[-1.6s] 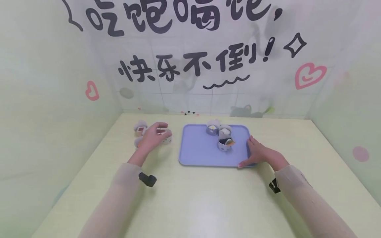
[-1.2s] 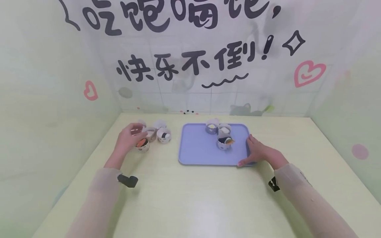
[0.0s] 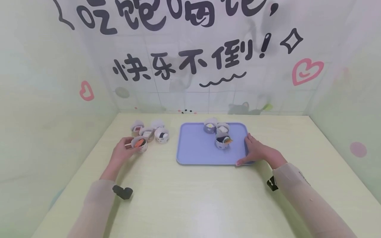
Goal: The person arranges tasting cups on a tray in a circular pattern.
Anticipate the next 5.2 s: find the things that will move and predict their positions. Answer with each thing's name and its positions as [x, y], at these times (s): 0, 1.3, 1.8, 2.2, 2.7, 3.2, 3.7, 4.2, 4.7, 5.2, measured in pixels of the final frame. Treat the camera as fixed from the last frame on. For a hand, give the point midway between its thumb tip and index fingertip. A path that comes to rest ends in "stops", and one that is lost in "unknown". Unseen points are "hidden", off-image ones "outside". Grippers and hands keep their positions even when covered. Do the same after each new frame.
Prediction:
tasting cup with orange salmon sushi: [139, 143] [157, 143] [175, 144] [190, 145] [204, 147] [212, 147] [217, 148] stops
left hand: [133, 142] [149, 141] [169, 141] [183, 142] [198, 144] [207, 145] [211, 145] [211, 145] [208, 144] [201, 141]

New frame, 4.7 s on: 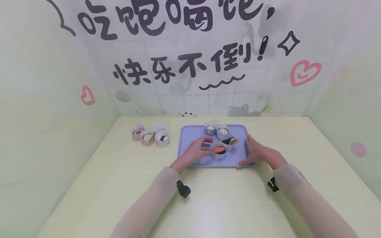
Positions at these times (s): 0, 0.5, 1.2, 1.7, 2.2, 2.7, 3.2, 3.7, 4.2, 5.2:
left hand: [209, 146] [202, 143] [185, 136] [163, 131] [143, 131] [135, 136] [140, 138] [142, 137] [139, 137] [137, 133]

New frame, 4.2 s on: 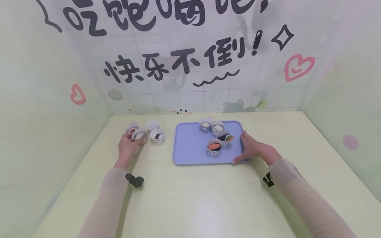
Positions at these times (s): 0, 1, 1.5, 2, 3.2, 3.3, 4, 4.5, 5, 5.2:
tan tasting cup with white square sushi: [140, 137] [138, 132] [143, 131] [150, 132] [178, 140] [180, 141] [189, 144] [193, 146] [198, 148] [198, 149]
left hand: [133, 136] [131, 133] [135, 132] [142, 132] [171, 139] [172, 140] [182, 143] [186, 145] [191, 148] [191, 148]

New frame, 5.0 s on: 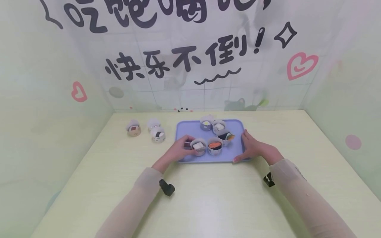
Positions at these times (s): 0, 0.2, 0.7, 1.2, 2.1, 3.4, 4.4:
left hand: [191, 146] [192, 147] [193, 148] [191, 146] [158, 129] [151, 133] [154, 132]

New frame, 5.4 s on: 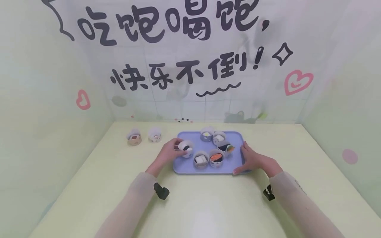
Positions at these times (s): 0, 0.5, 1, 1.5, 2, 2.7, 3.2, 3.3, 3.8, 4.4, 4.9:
white tasting cup with seaweed-wrapped rice: [186, 149] [191, 151] [193, 152] stops
left hand: [180, 146] [184, 150] [186, 151] [187, 151] [184, 146] [170, 130] [154, 124] [152, 124] [151, 128] stops

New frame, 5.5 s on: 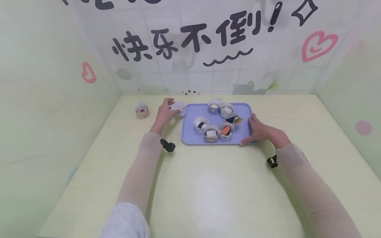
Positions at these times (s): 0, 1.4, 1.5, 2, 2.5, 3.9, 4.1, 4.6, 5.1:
plain white tasting cup: [179, 109] [197, 113] stops
tan tasting cup with red-topped sushi: [142, 110] [142, 110] [142, 110] [142, 110] [142, 110] [142, 110] [142, 110] [144, 109] [155, 106]
left hand: [172, 104] [192, 112] [193, 113] [192, 114] [190, 112] [136, 101] [135, 105] [138, 110] [148, 106]

